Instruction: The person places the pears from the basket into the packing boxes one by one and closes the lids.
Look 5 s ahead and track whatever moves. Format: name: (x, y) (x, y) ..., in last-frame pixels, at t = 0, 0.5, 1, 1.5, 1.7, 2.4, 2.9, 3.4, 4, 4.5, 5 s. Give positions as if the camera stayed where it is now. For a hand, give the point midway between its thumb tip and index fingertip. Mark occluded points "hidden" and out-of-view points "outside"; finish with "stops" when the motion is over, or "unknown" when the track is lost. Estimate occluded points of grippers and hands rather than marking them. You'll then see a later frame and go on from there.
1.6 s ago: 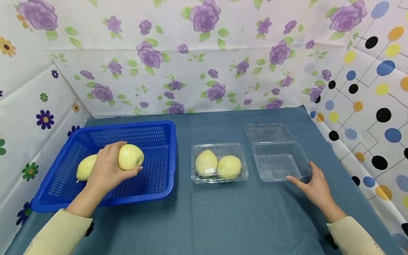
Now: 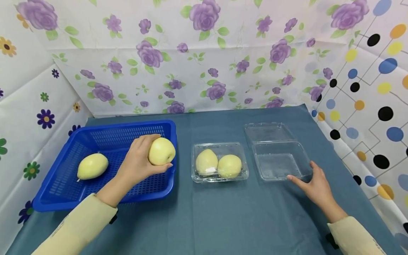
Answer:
pale yellow pear: (162, 152) (174, 155) (184, 156) (193, 156) (197, 157) (208, 156) (216, 158) (227, 158) (235, 158) (245, 158) (254, 159)
left hand: (164, 150) (176, 154) (187, 155) (196, 155) (200, 156) (210, 156) (219, 157) (229, 158) (237, 158) (246, 158) (255, 158)

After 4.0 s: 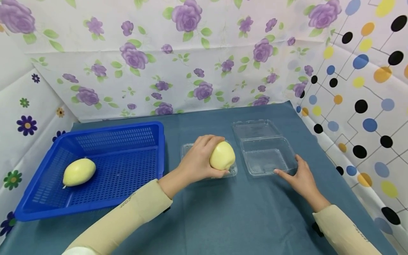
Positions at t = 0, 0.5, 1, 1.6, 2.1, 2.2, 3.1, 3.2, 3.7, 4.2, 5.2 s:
pale yellow pear: (222, 156) (231, 155) (240, 155) (251, 152) (258, 152) (259, 152) (262, 153) (262, 153) (262, 154) (261, 155) (262, 160)
left hand: (224, 155) (232, 155) (241, 154) (252, 151) (258, 151) (259, 151) (263, 153) (263, 153) (263, 154) (263, 154) (262, 158)

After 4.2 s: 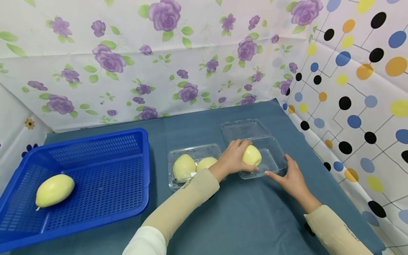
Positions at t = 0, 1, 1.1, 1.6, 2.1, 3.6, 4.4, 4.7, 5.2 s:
left hand: (252, 155) (251, 159) (251, 159) (251, 159) (252, 159) (254, 152) (248, 150) (247, 151) (243, 154)

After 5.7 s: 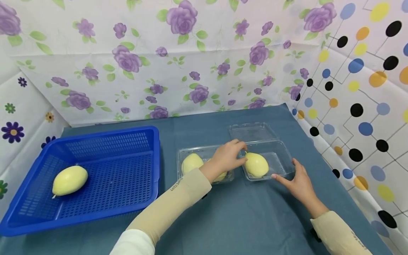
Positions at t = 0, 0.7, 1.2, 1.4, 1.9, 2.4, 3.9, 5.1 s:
left hand: (244, 154) (231, 150) (222, 144) (219, 143) (211, 140) (205, 137) (198, 129) (177, 126)

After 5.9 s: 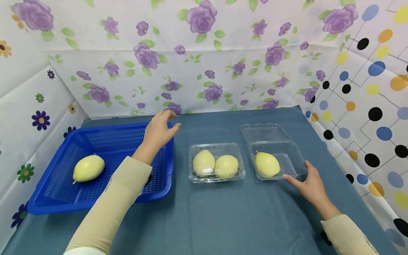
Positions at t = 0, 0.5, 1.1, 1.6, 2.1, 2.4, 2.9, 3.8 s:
left hand: (176, 121) (164, 123) (149, 123) (136, 125) (126, 127) (120, 128) (114, 135) (97, 146)

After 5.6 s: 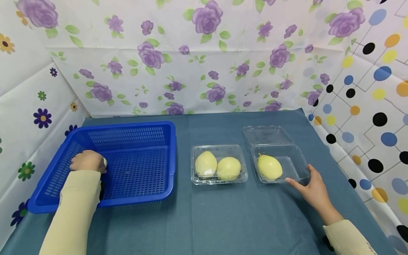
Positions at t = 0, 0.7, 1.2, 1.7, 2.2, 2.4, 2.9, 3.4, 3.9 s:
pale yellow pear: (102, 164) (102, 164) (105, 163) (113, 160) (116, 158) (118, 157) (122, 154) (127, 150) (136, 143)
left hand: (95, 162) (97, 164) (103, 161) (111, 156) (115, 153) (117, 152) (121, 150) (126, 144) (135, 139)

